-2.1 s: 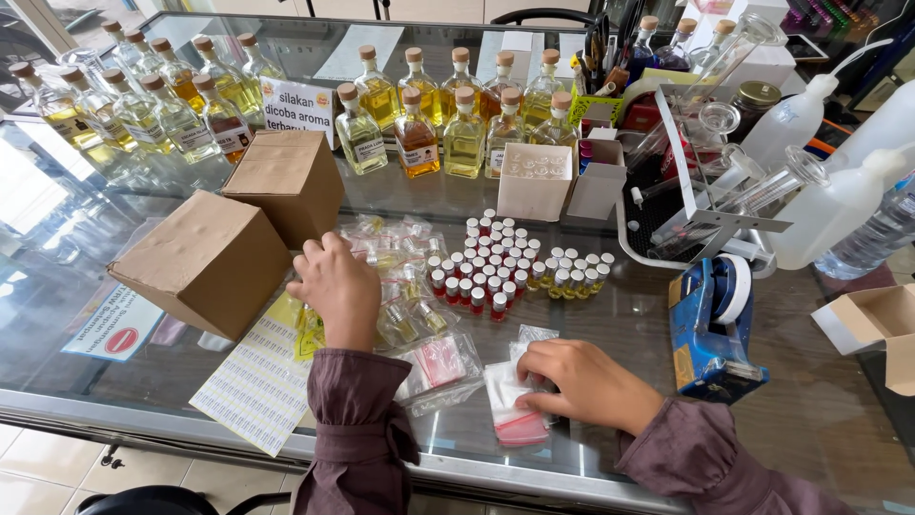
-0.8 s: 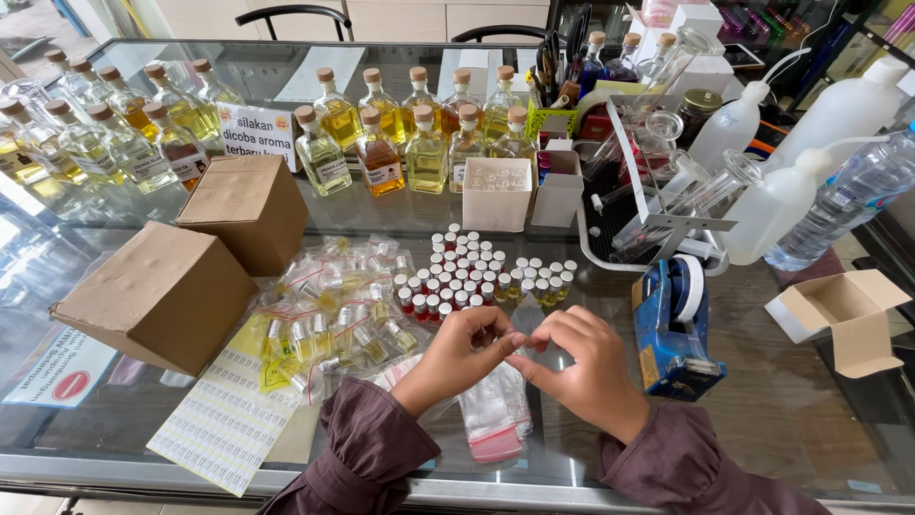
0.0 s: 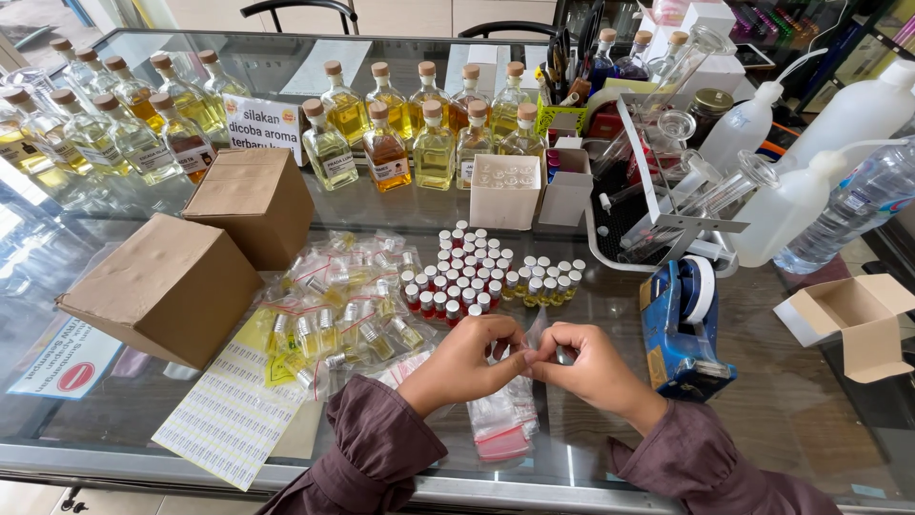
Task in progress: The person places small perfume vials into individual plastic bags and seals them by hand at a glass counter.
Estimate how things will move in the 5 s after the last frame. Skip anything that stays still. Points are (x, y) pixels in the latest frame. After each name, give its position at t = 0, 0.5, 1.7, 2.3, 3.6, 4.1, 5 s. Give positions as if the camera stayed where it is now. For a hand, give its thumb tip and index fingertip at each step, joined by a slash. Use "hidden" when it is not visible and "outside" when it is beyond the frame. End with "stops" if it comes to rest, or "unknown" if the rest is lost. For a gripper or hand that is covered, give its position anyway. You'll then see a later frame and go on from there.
small clear zip bag: (535, 338) (530, 352) (519, 354) (499, 329) (504, 337) (474, 312) hidden
white-capped yellow perfume vial: (533, 292) (533, 292) (533, 292) (533, 292) (516, 329) (473, 315) hidden
left hand: (533, 354)/(521, 360) (536, 356)/(530, 366) (522, 362)/(536, 320) (515, 329)/(494, 326) (523, 340)/(498, 330) (500, 295)/(470, 306) (358, 261)/(320, 252)
right hand: (520, 368)/(537, 368) (526, 372)/(537, 379) (527, 346)/(553, 348) (538, 331)/(559, 329) (520, 333)/(532, 326) (537, 348)/(526, 317) (492, 376)/(504, 376)

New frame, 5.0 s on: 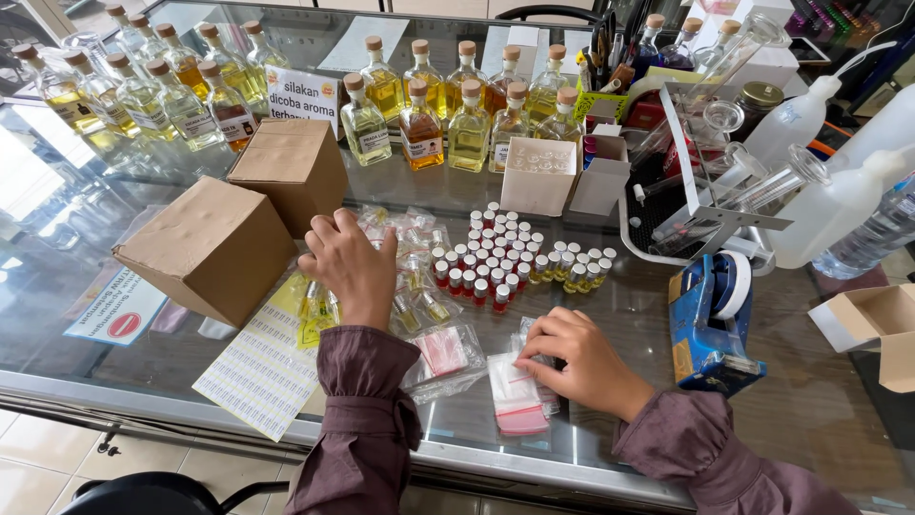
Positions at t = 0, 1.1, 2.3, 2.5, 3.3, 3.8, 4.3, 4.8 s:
small clear zip bag: (532, 348) (553, 331) (560, 334) (551, 334) (540, 338) (544, 348) (521, 314) (516, 306)
left hand: (390, 239)/(354, 228) (551, 321)/(540, 326) (556, 341)/(534, 342) (544, 338)/(527, 344) (543, 349)/(533, 331) (544, 350)/(539, 336) (545, 313)/(522, 311) (538, 304)/(514, 299)
right hand: (517, 361)/(529, 362) (528, 348)/(559, 342) (575, 323)/(597, 356) (554, 333)/(552, 326) (548, 340)/(545, 334) (541, 351)/(541, 342) (601, 303)/(586, 302) (577, 290)/(581, 270)

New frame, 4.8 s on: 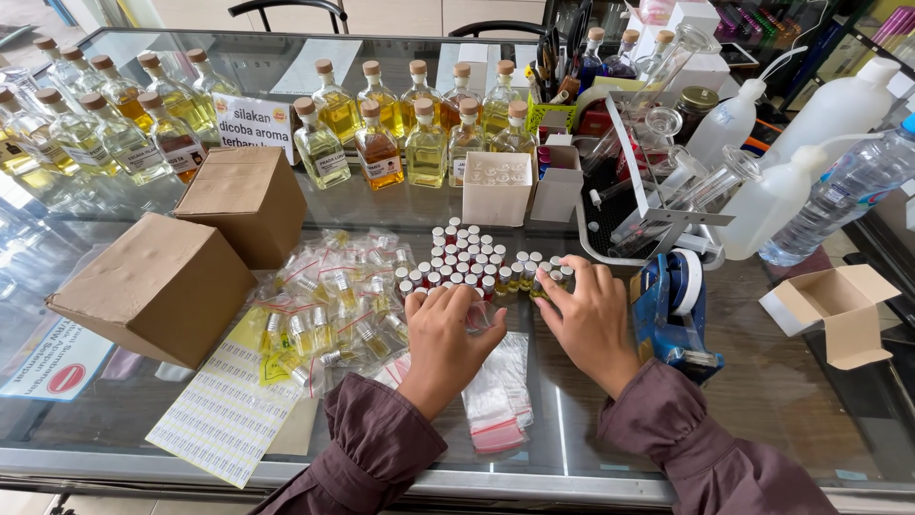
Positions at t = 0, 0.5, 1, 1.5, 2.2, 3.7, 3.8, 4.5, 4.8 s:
small clear zip bag: (479, 316) (487, 319) (499, 339) (323, 242) hidden hidden hidden hidden hidden
small clear zip bag: hidden hidden hidden hidden (502, 351) (517, 335) (520, 332) (512, 342) (512, 348)
white-capped yellow perfume vial: (540, 285) (535, 308) (498, 340) hidden hidden hidden hidden hidden hidden
left hand: (501, 312)/(477, 310) (505, 319)/(483, 314) (512, 332)/(491, 337) (332, 249)/(329, 251) (366, 262)/(328, 256) (524, 333)/(511, 341) (523, 334)/(510, 343) (516, 359)/(514, 325) (522, 369)/(515, 338)
right hand: (539, 295)/(541, 275) (548, 316)/(562, 298) (509, 363)/(504, 333) (541, 336)/(529, 314) (487, 389)/(494, 385) (524, 337)/(531, 353) (528, 330)/(538, 348) (529, 341)/(520, 332) (521, 337)/(521, 337)

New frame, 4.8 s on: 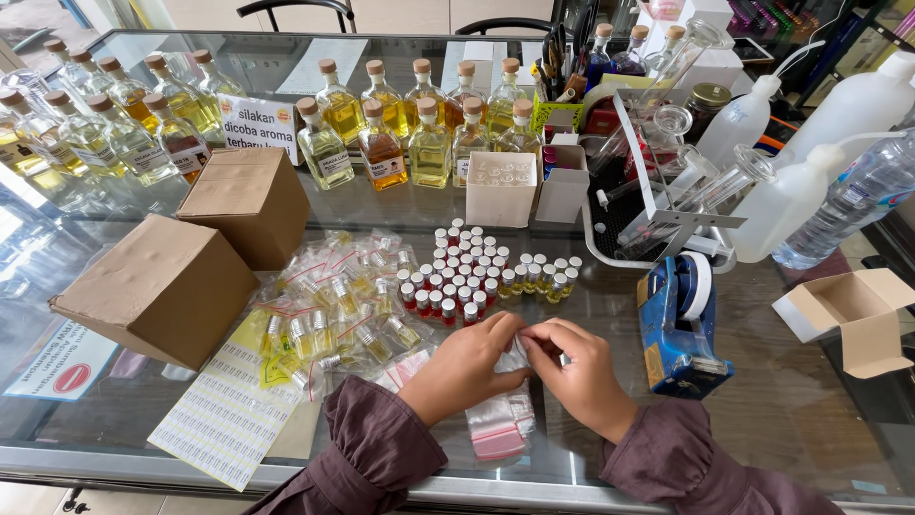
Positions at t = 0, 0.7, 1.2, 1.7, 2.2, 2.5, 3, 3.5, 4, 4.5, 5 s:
small clear zip bag: (515, 352) (511, 358) (504, 350) (502, 350) (500, 348) (505, 347) (497, 347) (344, 247) hidden hidden hidden
small clear zip bag: hidden hidden hidden hidden hidden hidden hidden (508, 356) (504, 356) (506, 353) (527, 330)
white-capped yellow perfume vial: (556, 288) (556, 288) (556, 288) (562, 294) (549, 304) (537, 329) (496, 346) hidden hidden hidden hidden
left hand: (524, 373)/(517, 341) (514, 372)/(507, 351) (523, 353)/(497, 352) (524, 351)/(496, 353) (522, 348)/(494, 349) (531, 348)/(497, 353) (507, 350)/(497, 343) (355, 240)/(357, 248) (378, 248)/(364, 262) (385, 245)/(358, 250) (516, 363)/(506, 348)
right hand: (524, 341)/(524, 341) (506, 371)/(515, 360) (559, 295)/(568, 271) (556, 301)/(562, 289) (550, 303)/(557, 290) (548, 337)/(564, 321) (520, 381)/(505, 342) (536, 365)/(523, 337) (494, 396)/(496, 382) (494, 401)/(500, 391) (526, 333)/(537, 341)

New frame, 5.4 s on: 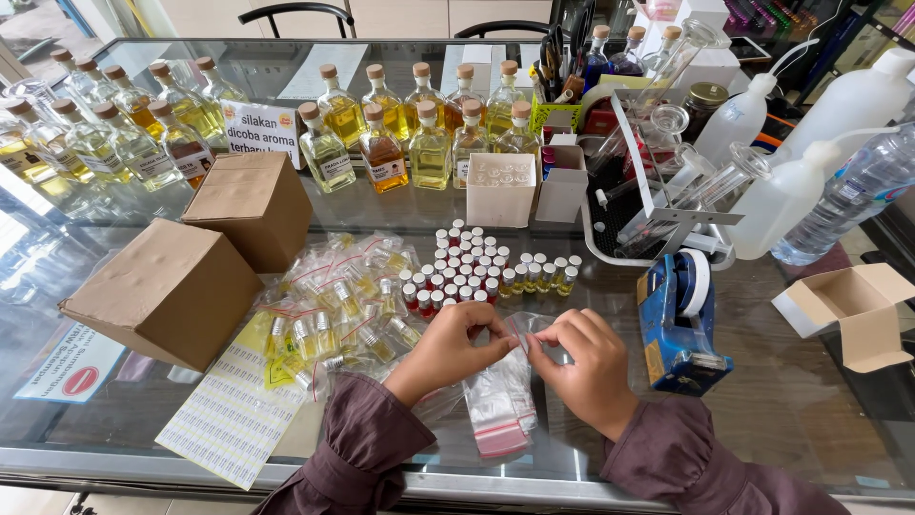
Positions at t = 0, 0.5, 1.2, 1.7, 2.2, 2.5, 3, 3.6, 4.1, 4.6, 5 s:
small clear zip bag: (526, 330) (525, 347) (522, 351) (518, 352) (516, 362) (514, 348) (516, 356) (515, 351) (513, 353) (501, 347) (492, 336)
white-capped yellow perfume vial: (568, 280) (568, 280) (568, 280) (568, 280) (568, 280) (568, 280) (568, 280) (568, 280) (568, 280) (570, 283) (554, 296)
left hand: (517, 340)/(501, 347) (529, 349)/(508, 356) (515, 350)/(495, 356) (512, 353)/(498, 355) (525, 381)/(537, 333) (522, 358)/(516, 330) (518, 368)/(510, 350) (515, 369)/(503, 351) (527, 357)/(504, 348) (527, 342)/(496, 345) (518, 334)/(486, 335)
right hand: (531, 333)/(544, 344) (510, 370)/(533, 356) (524, 347)/(536, 361) (534, 343)/(539, 355) (529, 353)/(537, 360) (529, 351)/(528, 352) (523, 357)/(512, 358) (520, 360)/(501, 356) (517, 359)/(515, 356) (566, 293)/(570, 279) (570, 296)/(578, 300)

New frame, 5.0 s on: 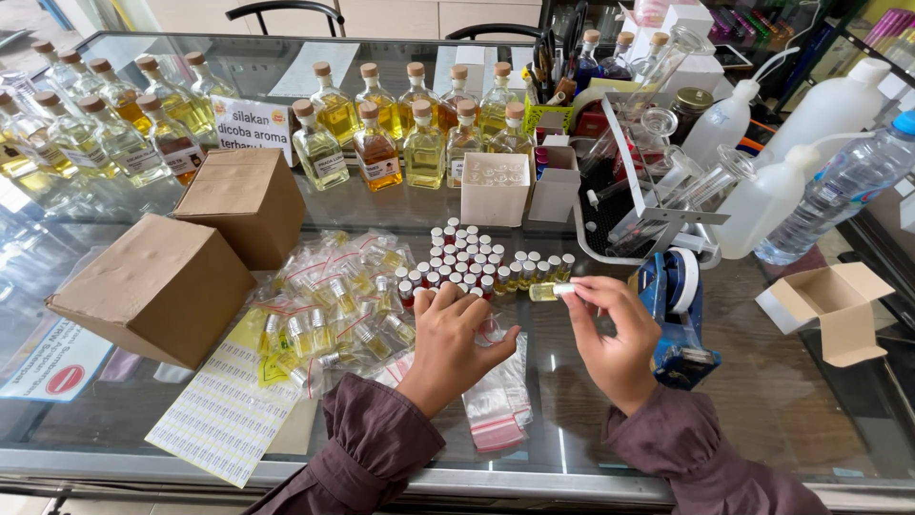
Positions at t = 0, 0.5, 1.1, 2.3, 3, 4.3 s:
small clear zip bag: (490, 332) (505, 339) (339, 242) hidden hidden hidden
small clear zip bag: hidden hidden (504, 350) (518, 318) (503, 316) (515, 347)
white-capped yellow perfume vial: (550, 292) (505, 339) hidden hidden hidden hidden
left hand: (515, 330)/(484, 331) (513, 332)/(485, 342) (347, 238)/(350, 247) (519, 334)/(519, 330) (521, 332)/(508, 343) (514, 351)/(498, 358)
right hand: (566, 293)/(574, 297) (508, 373)/(502, 350) (525, 351)/(520, 334) (532, 327)/(527, 325) (516, 345)/(518, 340) (524, 340)/(519, 338)

